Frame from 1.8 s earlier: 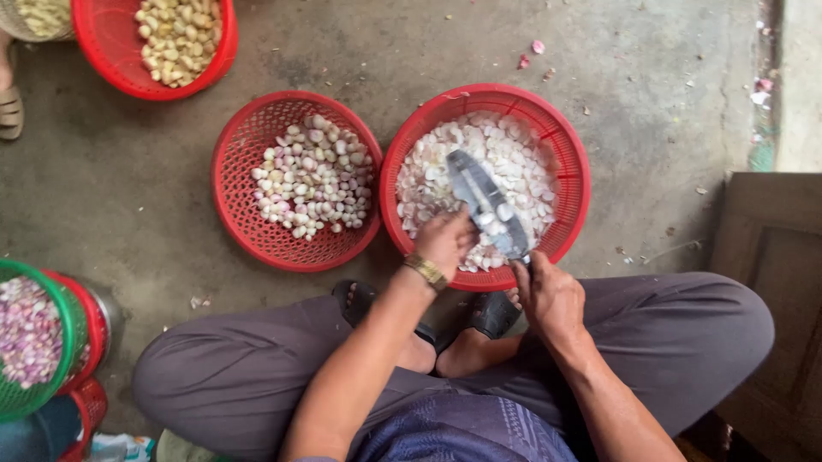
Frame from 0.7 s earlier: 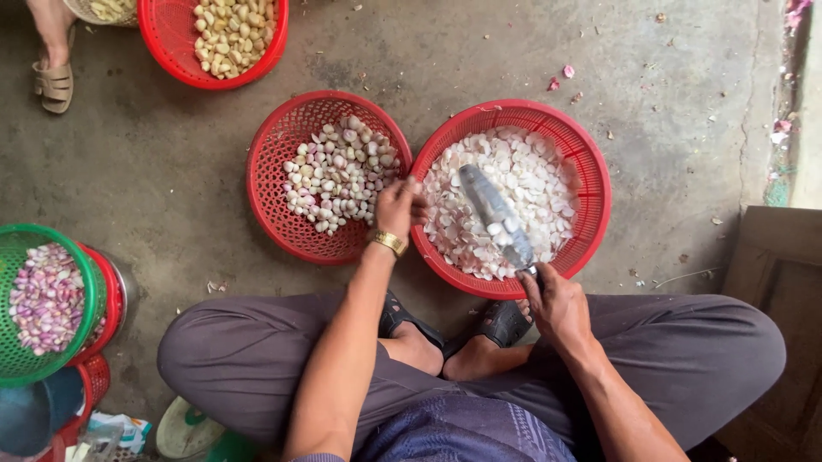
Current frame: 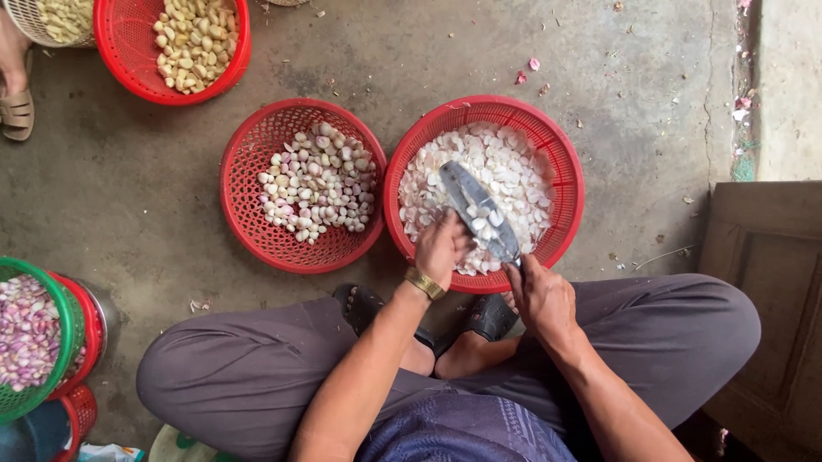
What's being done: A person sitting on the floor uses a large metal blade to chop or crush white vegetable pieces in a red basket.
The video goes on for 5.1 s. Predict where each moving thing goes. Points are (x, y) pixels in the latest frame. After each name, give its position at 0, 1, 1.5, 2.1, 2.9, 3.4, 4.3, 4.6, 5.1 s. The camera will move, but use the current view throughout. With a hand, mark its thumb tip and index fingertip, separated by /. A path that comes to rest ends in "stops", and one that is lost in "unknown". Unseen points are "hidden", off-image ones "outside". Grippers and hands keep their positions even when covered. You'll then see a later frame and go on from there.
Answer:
metal slicing knife with black handle: (483, 216) (483, 221) (501, 211) (486, 218) (474, 220) (479, 222) (487, 216) (480, 222) (501, 209)
left hand: (448, 210)/(460, 224) (459, 211)/(460, 219) (362, 214)/(360, 221) (377, 218)/(378, 213) (452, 206)/(462, 218) (447, 194)/(463, 201) (465, 204)/(465, 221) (452, 203)/(458, 217) (408, 202)/(409, 201)

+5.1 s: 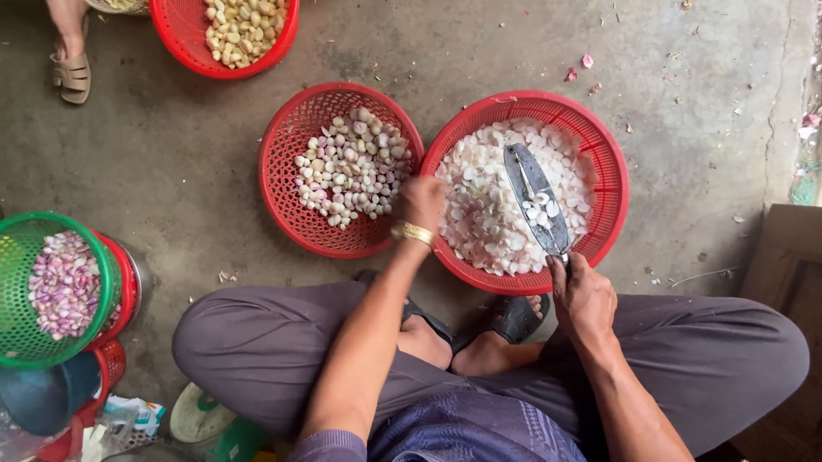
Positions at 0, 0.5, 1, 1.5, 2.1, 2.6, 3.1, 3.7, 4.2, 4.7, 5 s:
metal slicing knife with black handle: (539, 204) (533, 209) (505, 221) (511, 217) (520, 212) (518, 212) (527, 210) (506, 220) (522, 205) (503, 222) (511, 214)
left hand: (442, 189)/(443, 187) (368, 193)/(366, 199) (450, 167)/(466, 181) (480, 186)/(495, 199) (504, 194)/(502, 219) (498, 190)/(497, 213) (365, 190)/(370, 200) (430, 165)/(437, 175) (493, 201)/(501, 214) (487, 191)/(483, 203) (488, 193)/(487, 212)
right hand: (552, 260)/(564, 265) (546, 262)/(557, 269) (535, 275)/(546, 265) (534, 273)/(546, 274) (537, 269)/(550, 275) (537, 267)/(551, 274) (545, 263)/(552, 271) (533, 269)/(544, 270) (540, 261)/(554, 267) (528, 275)/(542, 278) (534, 270)/(546, 270)

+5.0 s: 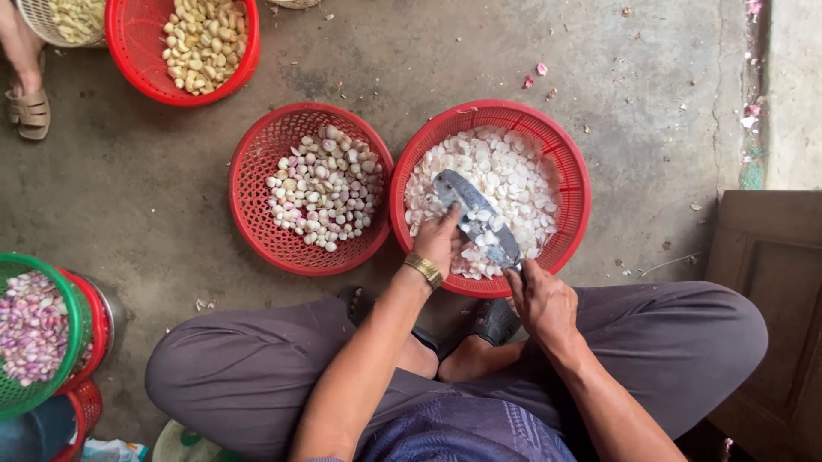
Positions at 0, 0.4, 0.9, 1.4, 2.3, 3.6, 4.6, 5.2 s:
metal slicing knife with black handle: (480, 223) (502, 214) (498, 216) (495, 213) (479, 233) (483, 230) (514, 206) (513, 216)
left hand: (456, 204)/(458, 223) (357, 203)/(361, 201) (340, 197)/(342, 209) (427, 201)/(426, 197) (451, 204)/(448, 215) (460, 214)/(464, 226) (475, 241)/(474, 250) (360, 201)/(363, 197)
right hand: (506, 275)/(519, 275) (521, 267)/(535, 263) (517, 268)/(529, 267) (516, 268)/(524, 266) (506, 284)/(518, 278) (509, 284)/(523, 283) (525, 259)/(537, 265) (523, 269)/(535, 273)

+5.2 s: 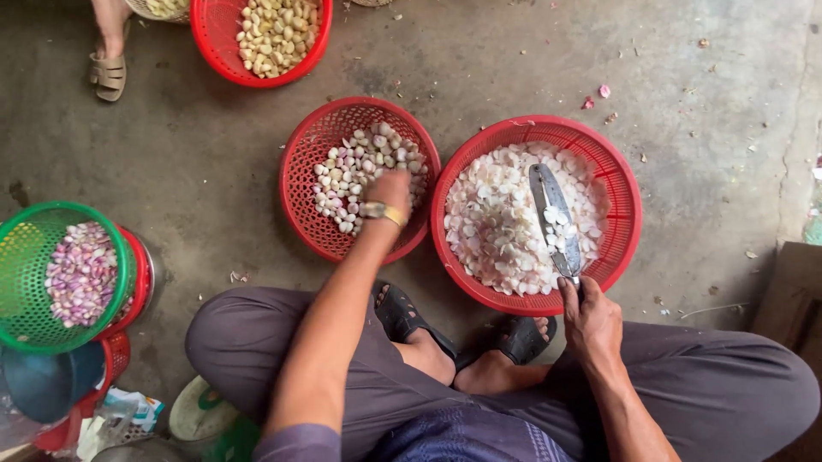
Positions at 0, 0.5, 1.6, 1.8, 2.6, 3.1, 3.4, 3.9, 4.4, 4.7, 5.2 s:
metal slicing knife with black handle: (556, 225) (546, 227) (532, 223) (520, 231) (518, 232) (520, 234) (517, 239) (546, 224) (541, 225) (540, 225) (527, 226)
left hand: (399, 189)/(403, 186) (366, 215)/(359, 216) (514, 219)/(516, 225) (504, 211)/(503, 219) (497, 206)/(497, 226) (497, 208)/(495, 230) (500, 207)/(498, 210) (463, 219)/(466, 220) (359, 211)/(356, 218) (382, 202)/(377, 195) (479, 209)/(482, 203)
right hand: (561, 280)/(571, 286) (554, 281)/(563, 287) (548, 279)/(559, 284) (542, 287)/(552, 286) (539, 288)/(551, 290) (540, 291)/(554, 290) (540, 295)/(553, 295) (558, 281)/(574, 277) (555, 282)/(567, 281) (553, 281)/(562, 279) (545, 283)/(553, 277)

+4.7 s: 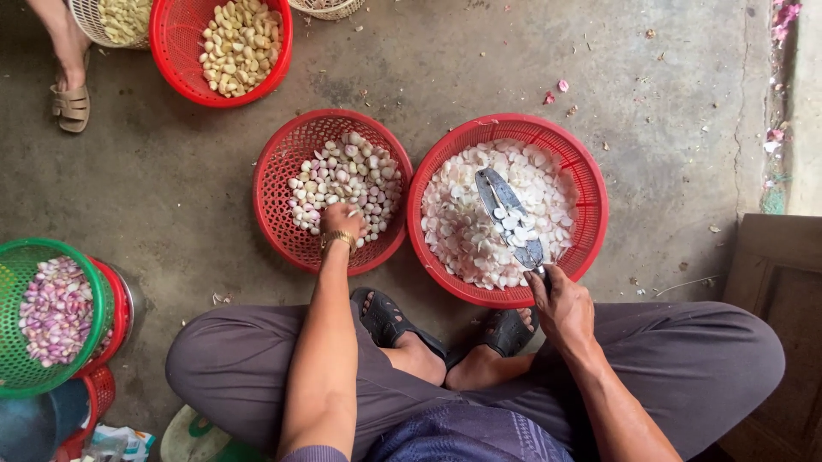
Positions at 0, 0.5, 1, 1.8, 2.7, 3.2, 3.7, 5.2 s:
metal slicing knife with black handle: (512, 223) (499, 225) (491, 236) (491, 239) (497, 238) (493, 233) (497, 234) (513, 221)
left hand: (360, 215)/(355, 209) (454, 213)/(456, 208) (457, 202)/(475, 202) (473, 192)/(476, 209) (476, 203)/(486, 207) (474, 207)/(466, 243) (483, 206)/(492, 200) (364, 213)/(365, 221)
right hand: (530, 276)/(539, 274) (521, 279)/(529, 272) (518, 288)/(530, 279) (518, 290)/(528, 284) (520, 290)/(532, 288) (521, 288)/(532, 280) (523, 288)/(535, 287) (531, 275)/(543, 270)

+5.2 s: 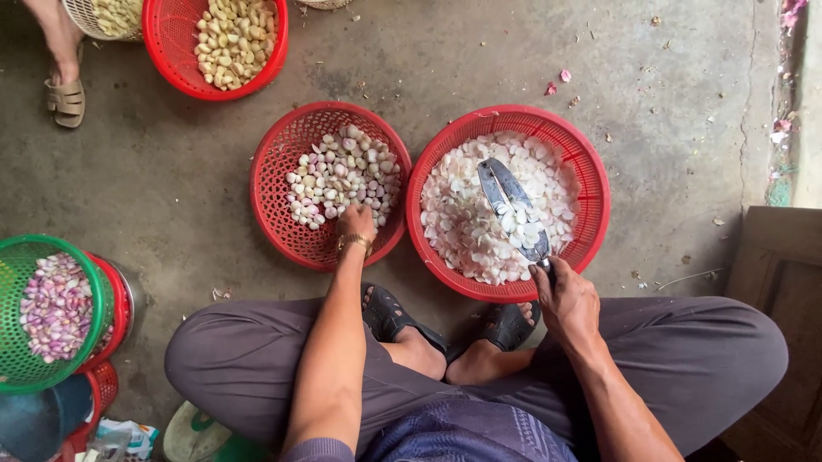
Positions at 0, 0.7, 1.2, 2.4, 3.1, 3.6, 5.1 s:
metal slicing knife with black handle: (516, 214) (497, 224) (495, 229) (496, 230) (498, 230) (503, 224) (530, 201)
left hand: (365, 207)/(366, 215) (469, 199)/(475, 217) (468, 194)/(472, 207) (477, 200)/(476, 211) (478, 197)/(479, 211) (482, 198)/(481, 216) (363, 192)/(360, 188)
right hand: (534, 269)/(546, 264) (522, 277)/(535, 267) (522, 283)/(532, 275) (520, 283)/(531, 281) (527, 284)/(537, 283) (528, 278)/(540, 272) (546, 263)/(562, 247)

